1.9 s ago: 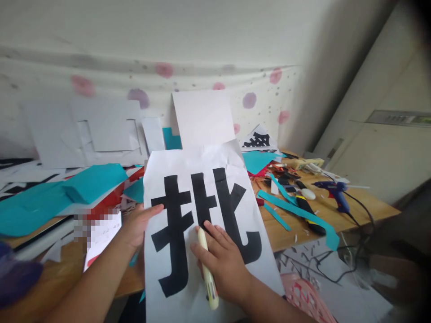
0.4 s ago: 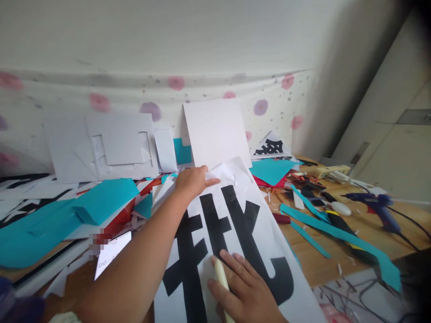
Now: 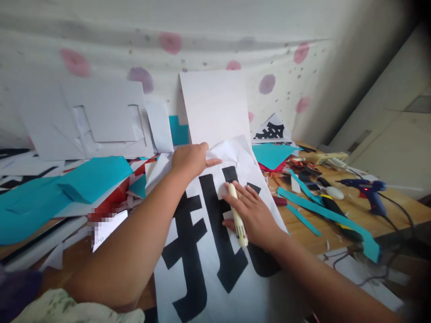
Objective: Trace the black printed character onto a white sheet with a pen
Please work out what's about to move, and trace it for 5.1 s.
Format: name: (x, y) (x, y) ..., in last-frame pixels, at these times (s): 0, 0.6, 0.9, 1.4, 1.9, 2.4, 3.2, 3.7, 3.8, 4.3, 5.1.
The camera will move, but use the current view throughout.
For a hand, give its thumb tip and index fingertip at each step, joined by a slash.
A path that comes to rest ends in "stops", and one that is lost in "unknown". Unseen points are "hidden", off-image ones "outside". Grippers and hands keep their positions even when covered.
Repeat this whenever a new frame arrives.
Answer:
cream multicolor pen: (237, 215) (251, 168) (253, 174) (253, 175) (251, 175) (253, 175) (253, 177) (251, 177) (252, 176) (263, 175) (258, 191)
white sheet printed with a large black character: (214, 226) (218, 221) (216, 217) stops
right hand: (226, 221)/(221, 200) (236, 159)/(227, 154) (233, 167)/(237, 171) (232, 170)/(239, 174) (232, 170)/(238, 176) (232, 170)/(240, 178) (231, 173)/(240, 181) (232, 171)/(241, 178) (231, 172)/(240, 179) (243, 170)/(250, 179) (236, 188)/(242, 191)

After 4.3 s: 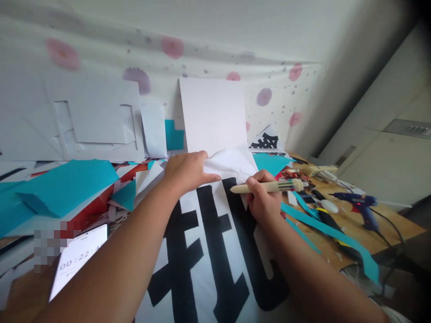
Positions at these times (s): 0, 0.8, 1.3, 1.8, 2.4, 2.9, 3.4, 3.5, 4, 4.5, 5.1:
cream multicolor pen: (267, 187) (260, 204) (261, 208) (262, 210) (267, 211) (269, 235) (273, 237) (276, 238) (274, 238) (274, 239) (278, 253)
right hand: (245, 180)/(251, 190) (236, 199)/(242, 202) (238, 203)/(243, 207) (239, 207)/(246, 213) (246, 209)/(252, 215) (243, 225)/(247, 224) (245, 227)/(252, 231) (247, 228)/(253, 234) (247, 229)/(255, 235) (248, 231)/(255, 239) (251, 244)/(256, 248)

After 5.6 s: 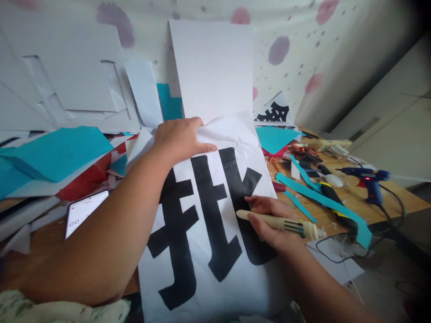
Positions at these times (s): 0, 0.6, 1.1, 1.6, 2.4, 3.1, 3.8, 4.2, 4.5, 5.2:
cream multicolor pen: (275, 223) (278, 233) (283, 245) (290, 261) (289, 259) (296, 247) (286, 254) (290, 256) (293, 257) (297, 263)
white sheet printed with a large black character: (209, 204) (209, 203) (209, 203) (210, 202) (210, 202) (207, 193) stops
left hand: (215, 146)/(199, 129) (216, 145)/(200, 127) (216, 146)/(200, 126) (217, 144)/(200, 125) (216, 146)/(200, 125) (219, 138)/(202, 117) (217, 142)/(201, 123) stops
right hand: (246, 213)/(252, 220) (250, 223)/(257, 230) (255, 233)/(260, 243) (260, 245)/(265, 256) (260, 246)/(266, 256) (268, 235)/(273, 238) (258, 240)/(263, 246) (261, 246)/(268, 255) (262, 248)/(270, 259) (267, 254)/(275, 265)

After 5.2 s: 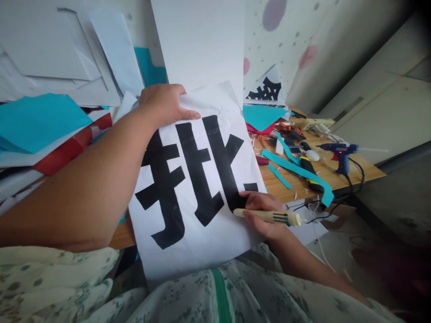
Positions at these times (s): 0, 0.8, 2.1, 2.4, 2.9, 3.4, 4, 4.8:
cream multicolor pen: (267, 215) (278, 223) (283, 227) (288, 226) (291, 221) (292, 216) (292, 208) (290, 200)
left hand: (202, 115)/(184, 97) (202, 115)/(182, 95) (199, 113)/(178, 91) stops
right hand: (244, 212)/(250, 218) (256, 215)/(259, 220) (260, 215)/(264, 222) (264, 212)/(268, 218) (268, 207)/(271, 215) (270, 202)/(274, 210) (272, 193)/(274, 201) (270, 186)/(273, 195)

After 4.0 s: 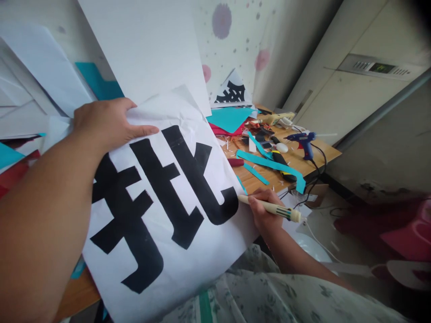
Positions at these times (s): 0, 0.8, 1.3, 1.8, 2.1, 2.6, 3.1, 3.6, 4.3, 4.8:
cream multicolor pen: (269, 207) (266, 199) (274, 207) (253, 209) (251, 211) (260, 210) (265, 206) (253, 208) (256, 209) (260, 212)
right hand: (249, 196)/(253, 203) (247, 189)/(251, 197) (251, 194)/(254, 198) (233, 198)/(238, 202) (232, 197)/(236, 202) (238, 196)/(242, 201) (246, 193)/(248, 199) (233, 197)/(238, 201) (234, 199)/(238, 204) (235, 204)/(241, 209)

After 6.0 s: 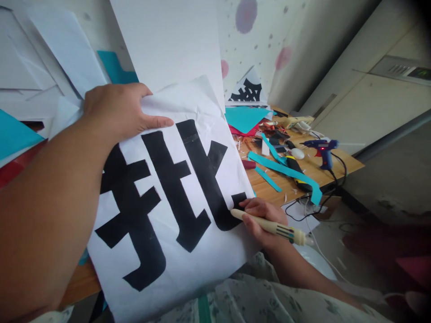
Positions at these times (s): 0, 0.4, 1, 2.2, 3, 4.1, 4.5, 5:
cream multicolor pen: (267, 225) (270, 224) (268, 223) (273, 220) (262, 214) (269, 213) (269, 208) (259, 192)
left hand: (173, 122)/(147, 95) (173, 122)/(146, 95) (172, 122)/(147, 94) (173, 118)/(140, 94) (175, 122)/(141, 97) (213, 220)/(218, 202) (226, 254)/(231, 224) (228, 258)/(232, 225)
right hand: (243, 215)/(248, 220) (244, 212)/(250, 219) (242, 214)/(248, 216) (247, 210)/(251, 214) (237, 205)/(242, 210) (244, 208)/(249, 210) (246, 201)/(250, 205) (234, 187)/(239, 192)

